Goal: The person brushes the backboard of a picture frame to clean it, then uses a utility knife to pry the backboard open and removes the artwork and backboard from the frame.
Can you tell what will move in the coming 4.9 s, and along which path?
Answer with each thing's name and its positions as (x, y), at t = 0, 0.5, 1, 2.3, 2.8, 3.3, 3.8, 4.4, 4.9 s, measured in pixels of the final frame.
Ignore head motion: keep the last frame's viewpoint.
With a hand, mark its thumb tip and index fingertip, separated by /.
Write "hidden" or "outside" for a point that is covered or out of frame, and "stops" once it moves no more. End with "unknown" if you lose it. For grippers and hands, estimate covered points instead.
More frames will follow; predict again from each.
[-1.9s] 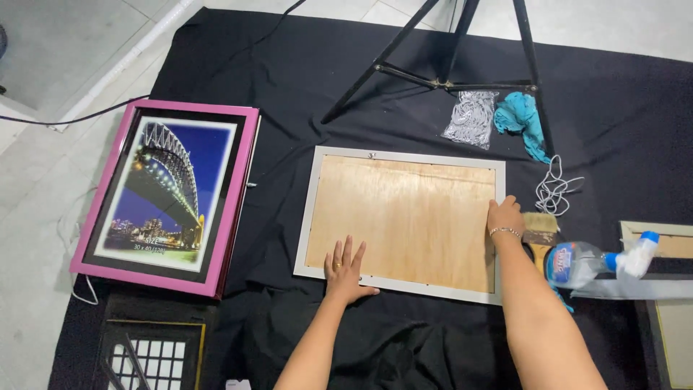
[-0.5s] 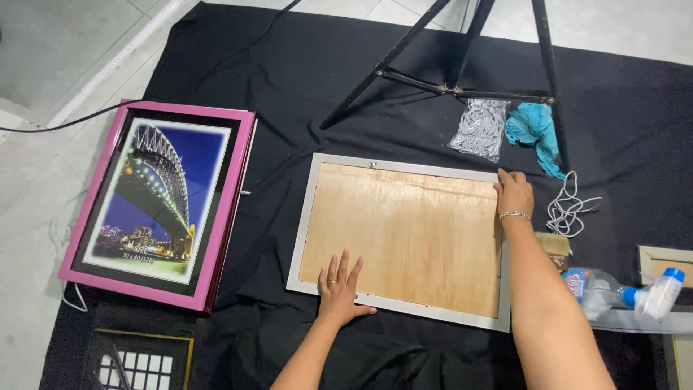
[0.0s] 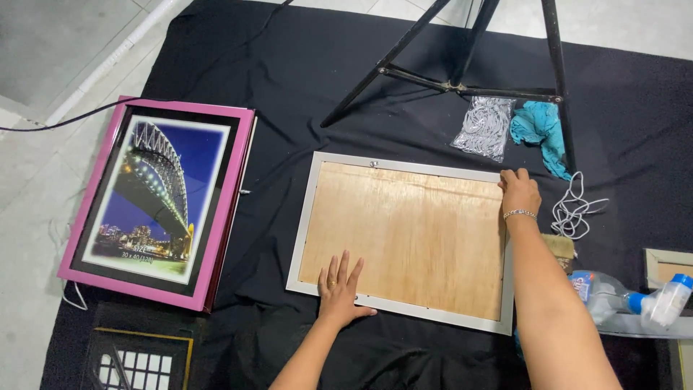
left hand: (372, 313)/(359, 259) (373, 311)/(360, 258) (376, 313)/(358, 258) (379, 312)/(354, 257) (386, 318)/(362, 262) (389, 316)/(363, 262) (335, 213)/(311, 198) (330, 192)/(321, 194) (328, 217)/(312, 208)
right hand: (504, 181)/(503, 175) (438, 179)/(440, 161) (441, 172)/(440, 170) (384, 160)/(385, 159) (332, 165)/(334, 151) (343, 160)/(344, 156) (349, 219)/(359, 200) (353, 218)/(361, 198) (357, 222)/(364, 199)

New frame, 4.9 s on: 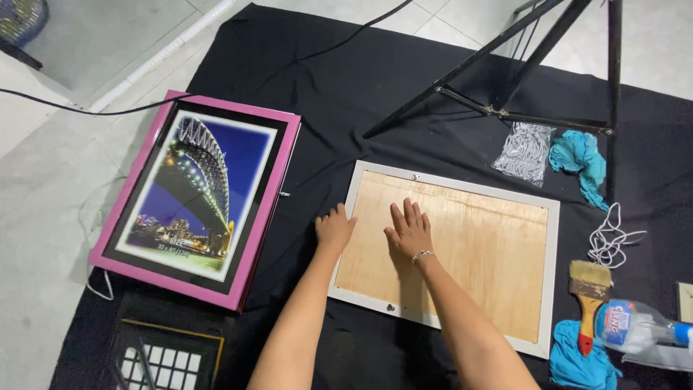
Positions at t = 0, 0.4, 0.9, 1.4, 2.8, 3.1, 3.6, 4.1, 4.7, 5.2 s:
red utility knife: hidden hidden hidden hidden hidden hidden hidden hidden (652, 371) (564, 315)
blue cleaning cloth: (579, 358) (579, 358) (579, 358) (579, 358) (614, 329) (618, 342) stops
left hand: (355, 220)/(340, 210) (349, 245)/(336, 245) (345, 249)/(335, 251) (381, 280)/(374, 253) (423, 315)/(422, 279) (424, 312)/(423, 276) (427, 307)/(428, 271) (526, 360)/(549, 354) (493, 344)/(518, 330) (433, 304)/(433, 286)
right hand: (385, 227)/(392, 205) (395, 262)/(398, 239) (394, 286)/(399, 256) (503, 335)/(506, 320) (621, 331)/(643, 331) (551, 323)/(573, 316) outside/(671, 377) outside (662, 386)/(654, 369) (572, 314)/(612, 304)

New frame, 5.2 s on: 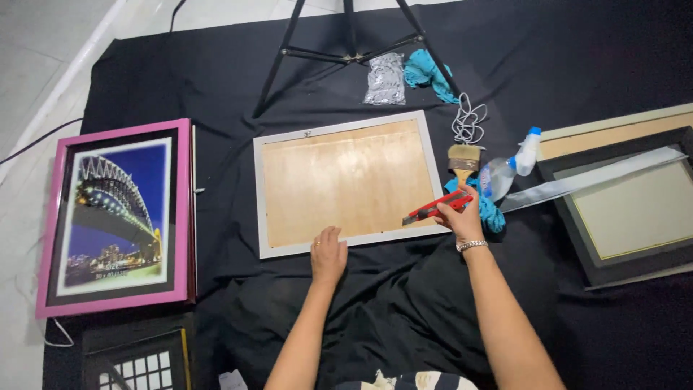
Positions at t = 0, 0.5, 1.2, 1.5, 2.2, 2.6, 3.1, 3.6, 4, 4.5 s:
red utility knife: (437, 208) (375, 254) (434, 212) (433, 211) (437, 211) (461, 231) (465, 233) (467, 237) (465, 239) (467, 228)
left hand: (345, 243)/(340, 229) (358, 248)/(358, 245) (350, 262)/(343, 232) (350, 260)/(342, 233) (349, 260)/(341, 233) (352, 253)/(339, 234) (346, 253)/(339, 228) (346, 254)/(328, 221) (346, 254)/(326, 221) (349, 252)/(323, 218)
right hand: (440, 204)/(464, 185) (396, 253)/(396, 245) (436, 216)/(442, 212) (438, 218)/(443, 214) (446, 211)/(448, 212) (443, 204)/(449, 211) (438, 200)/(445, 213) (430, 201)/(447, 215) (429, 199)/(442, 217) (438, 196)/(445, 212)

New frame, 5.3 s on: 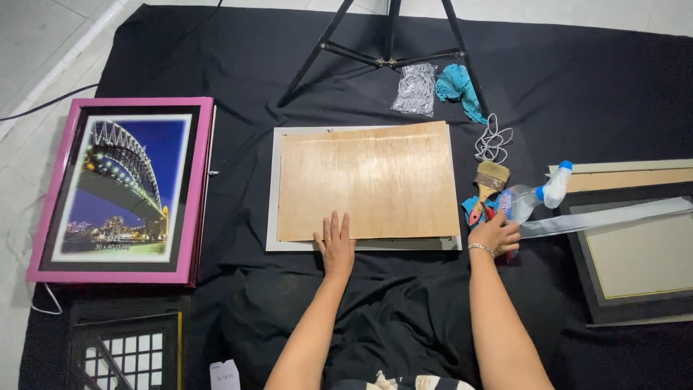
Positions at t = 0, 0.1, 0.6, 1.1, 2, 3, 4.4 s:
plywood backboard: (367, 181) (367, 181) (371, 186) (376, 183) (374, 178) (374, 180) (400, 169)
left hand: (352, 240)/(347, 213) (353, 241)/(346, 214) (335, 242)/(315, 214) (299, 230)/(277, 225) (315, 230)/(277, 227) (308, 241)/(281, 228) (275, 237)/(258, 240)
right hand: (485, 219)/(500, 211) (475, 209)/(488, 202) (453, 209)/(452, 209) (465, 207)/(460, 202) (460, 217)/(460, 200) (466, 216)/(457, 201) (487, 198)/(483, 198)

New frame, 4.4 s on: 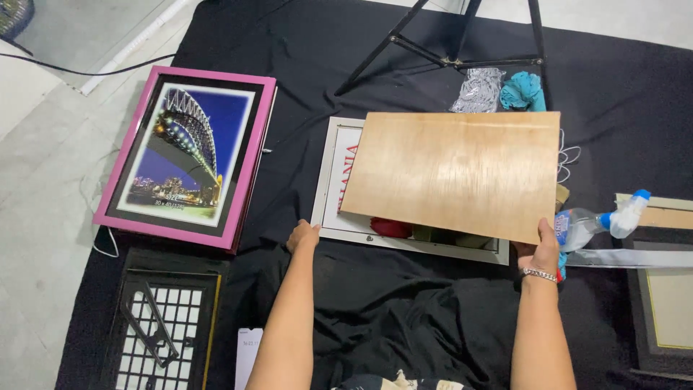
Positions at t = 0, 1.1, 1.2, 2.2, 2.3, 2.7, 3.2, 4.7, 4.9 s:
plywood backboard: (455, 173) (278, 147) (250, 144) (254, 152) stops
red tulip print sheet: (352, 173) (352, 173) (352, 173) (352, 173) (352, 173) (352, 173) (352, 173) (417, 186) (419, 185)
left hand: (317, 224)/(301, 225) (247, 229)/(246, 222) (250, 221)/(242, 214) (253, 222)/(222, 232) (269, 207)/(247, 207) (334, 223)/(316, 206) stops
right hand: (547, 215)/(541, 215) (455, 208)/(439, 207) (450, 212)/(436, 210) (481, 216)/(475, 214) (500, 218)/(495, 215) (492, 242)/(511, 229) (486, 245)/(511, 228) (492, 227)/(502, 216) (497, 225)/(506, 215)

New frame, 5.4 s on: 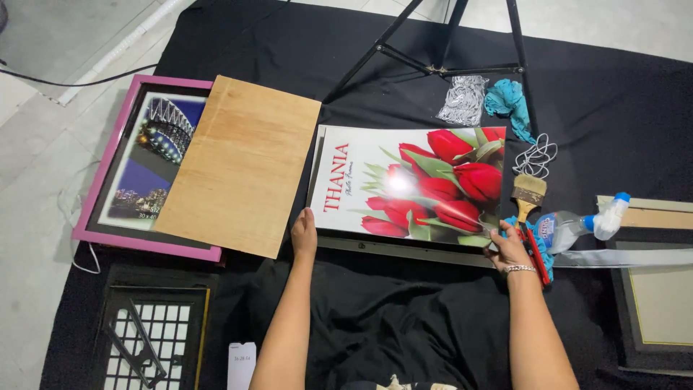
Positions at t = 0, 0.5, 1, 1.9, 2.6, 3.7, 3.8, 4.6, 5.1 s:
red tulip print sheet: (409, 184) (408, 139) (397, 165) (246, 166) (222, 163) (230, 168) stops
wooden-handled paintbrush: (526, 202) (526, 202) (526, 202) (526, 202) (526, 202) (530, 206) (530, 207) (468, 231) (379, 230)
left hand: (307, 206)/(310, 207) (302, 207)/(310, 207) (274, 205)/(312, 203) (225, 222)/(218, 239) (231, 233)/(194, 252) (325, 242)/(302, 227) (325, 240)/(302, 226) (323, 228)/(306, 223) (313, 216)/(310, 223)
right hand: (491, 228)/(496, 219) (491, 183)/(496, 179) (495, 220)/(493, 211) (423, 206)/(418, 200) (478, 247)/(478, 244) (507, 236)/(524, 228) (505, 237)/(524, 227) (467, 222)/(478, 221) (382, 224)/(391, 225)

